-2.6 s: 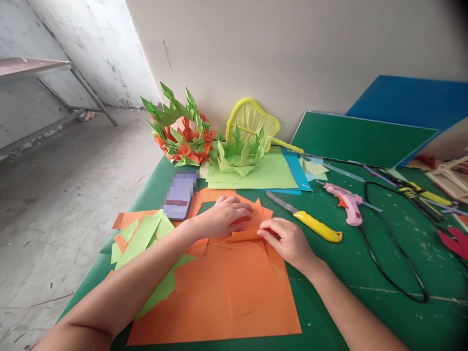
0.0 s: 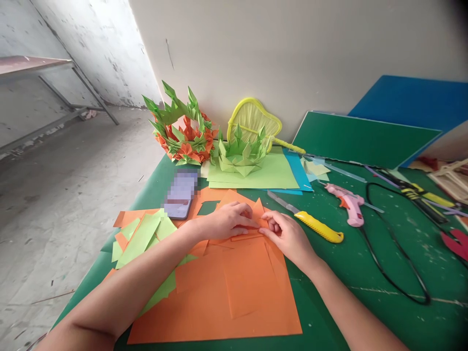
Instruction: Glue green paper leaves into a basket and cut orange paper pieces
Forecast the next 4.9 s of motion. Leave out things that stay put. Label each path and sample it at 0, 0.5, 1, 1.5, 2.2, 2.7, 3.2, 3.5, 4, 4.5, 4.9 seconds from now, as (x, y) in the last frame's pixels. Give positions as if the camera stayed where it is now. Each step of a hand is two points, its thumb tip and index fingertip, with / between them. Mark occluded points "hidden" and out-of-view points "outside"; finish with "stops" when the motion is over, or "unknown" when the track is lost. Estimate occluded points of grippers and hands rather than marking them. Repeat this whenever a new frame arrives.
yellow utility knife: (312, 221) (312, 221) (312, 221) (312, 221) (312, 221) (306, 217) (304, 216) (296, 217) (292, 223) stops
right hand: (262, 228)/(262, 221) (283, 234)/(266, 235) (284, 235)/(266, 238) (274, 239)/(256, 239) (258, 243)/(242, 242) (304, 219)/(295, 214) (301, 219)/(298, 207) (298, 220)/(283, 210) (291, 226)/(276, 219) (289, 227)/(274, 224) (292, 229)/(277, 228)

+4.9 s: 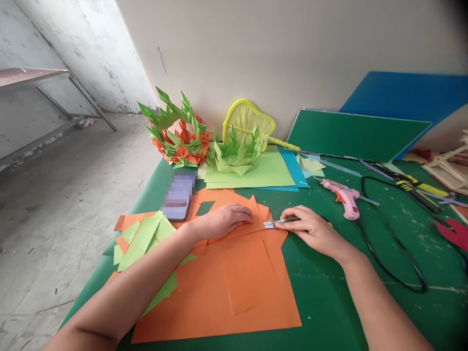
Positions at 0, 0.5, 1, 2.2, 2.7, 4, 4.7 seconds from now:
yellow utility knife: (286, 222) (289, 224) (287, 225) (282, 235) (265, 236) (310, 228) (310, 228)
square orange paper: (252, 221) (251, 223) (252, 223) (250, 225) (250, 224) (253, 224) (247, 230)
orange paper strip: hidden hidden hidden hidden hidden (232, 245) (187, 242)
left hand: (243, 222)/(255, 226) (243, 221)/(254, 225) (244, 222)/(255, 226) (244, 223)/(255, 227) (243, 223)/(256, 228) (248, 240)/(263, 215) (191, 234)/(198, 220)
right hand: (289, 226)/(274, 226) (293, 228)/(278, 227) (288, 228)/(273, 228) (278, 237)/(267, 231) (274, 241)/(263, 237) (279, 220)/(263, 204) (259, 237)/(250, 218)

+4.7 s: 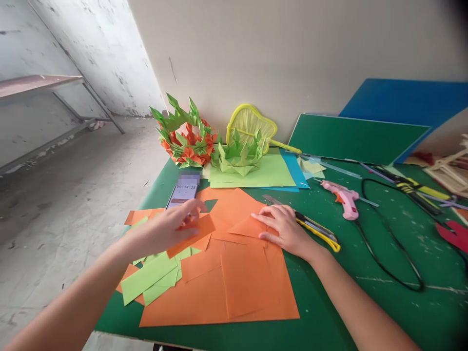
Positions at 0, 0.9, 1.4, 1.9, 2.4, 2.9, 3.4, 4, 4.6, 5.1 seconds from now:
square orange paper: (249, 226) (259, 221) (254, 240) (253, 279) (254, 283) (252, 286) (252, 285) (259, 230) (257, 216) (253, 208)
rectangular orange paper sheet: (252, 281) (252, 281) (252, 281) (252, 281) (252, 281) (254, 318) (253, 320) (246, 264) (249, 240) (246, 233)
orange paper strip: (192, 235) hidden hidden (179, 248) (179, 248) (179, 248) (179, 248) hidden hidden hidden
left hand: (197, 227)/(203, 215) (264, 219)/(255, 208) (252, 235)/(246, 217) (243, 275)/(243, 257) (248, 292)/(246, 258) (249, 288)/(246, 263) (248, 286)/(245, 262) (255, 235)/(250, 214) (248, 202)/(242, 213) (241, 197)/(240, 206)
right hand: (260, 233)/(252, 216) (268, 230)/(268, 210) (267, 229)/(267, 235) (265, 271)/(264, 253) (264, 278)/(267, 260) (265, 291)/(273, 285) (263, 289)/(258, 271) (271, 220)/(266, 221) (269, 210)/(274, 196) (268, 202)/(277, 189)

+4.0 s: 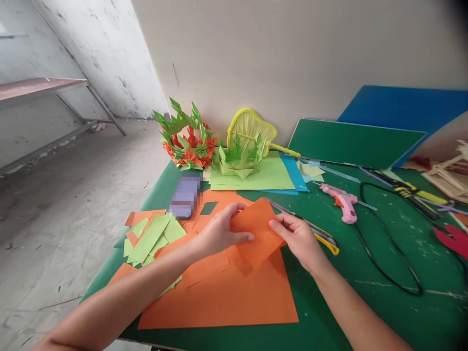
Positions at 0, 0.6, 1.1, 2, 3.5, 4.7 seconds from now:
square orange paper: (257, 232) (256, 218) (252, 210) (266, 201) (274, 191) (274, 191)
rectangular orange paper sheet: (245, 264) (248, 242) (246, 236) (246, 228) (253, 237) (247, 222)
left hand: (254, 237)/(249, 216) (247, 204)/(241, 215) (241, 199)/(240, 208) (239, 199)/(239, 194) (247, 225)/(248, 201) (247, 209)/(236, 201)
right hand: (270, 222)/(265, 223) (268, 212)/(273, 198) (266, 204)/(276, 191) (285, 197)/(281, 195) (257, 221)/(254, 203) (265, 214)/(257, 207)

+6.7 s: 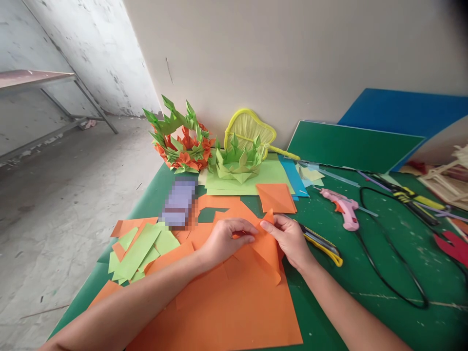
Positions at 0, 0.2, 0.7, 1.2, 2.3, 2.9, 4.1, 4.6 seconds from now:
rectangular orange paper sheet: (264, 251) (264, 252) (263, 261) (264, 261) (260, 266) (259, 267) (254, 256) (252, 253)
left hand: (256, 238)/(259, 236) (255, 238)/(260, 236) (254, 240)/(263, 236) (254, 242)/(262, 236) (246, 244)/(268, 239) (245, 247)/(271, 244) (248, 238)/(253, 235) (249, 258)/(253, 231)
right hand: (262, 225)/(264, 228) (264, 222)/(263, 226) (264, 223)/(266, 227) (264, 223)/(266, 229) (266, 222)/(267, 221) (269, 223)/(270, 226) (256, 235)/(245, 232) (253, 238)/(245, 237)

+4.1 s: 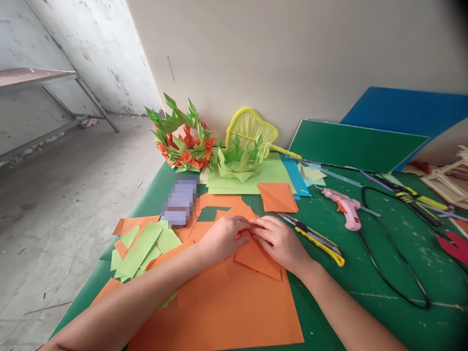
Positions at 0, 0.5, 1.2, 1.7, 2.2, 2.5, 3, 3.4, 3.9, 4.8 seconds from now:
rectangular orange paper sheet: (256, 254) (253, 252) (253, 251) (249, 242) (251, 237) (256, 236) (256, 236) (258, 236) (261, 230) (250, 241)
left hand: (249, 237)/(254, 234) (251, 257)/(254, 230) (255, 257)/(256, 228) (254, 248)/(248, 228) (255, 247)/(253, 219) (253, 246)/(254, 215) (253, 246)/(254, 216) (253, 246)/(261, 223) (245, 213)/(246, 214) (244, 233)/(248, 234)
right hand: (257, 234)/(246, 231) (255, 237)/(246, 236) (254, 236)/(246, 236) (255, 237)/(254, 227) (261, 238)/(268, 244) (272, 250)/(288, 261) (275, 238)/(299, 252) (276, 248)/(303, 250) (274, 238)/(273, 220) (265, 248)/(264, 252)

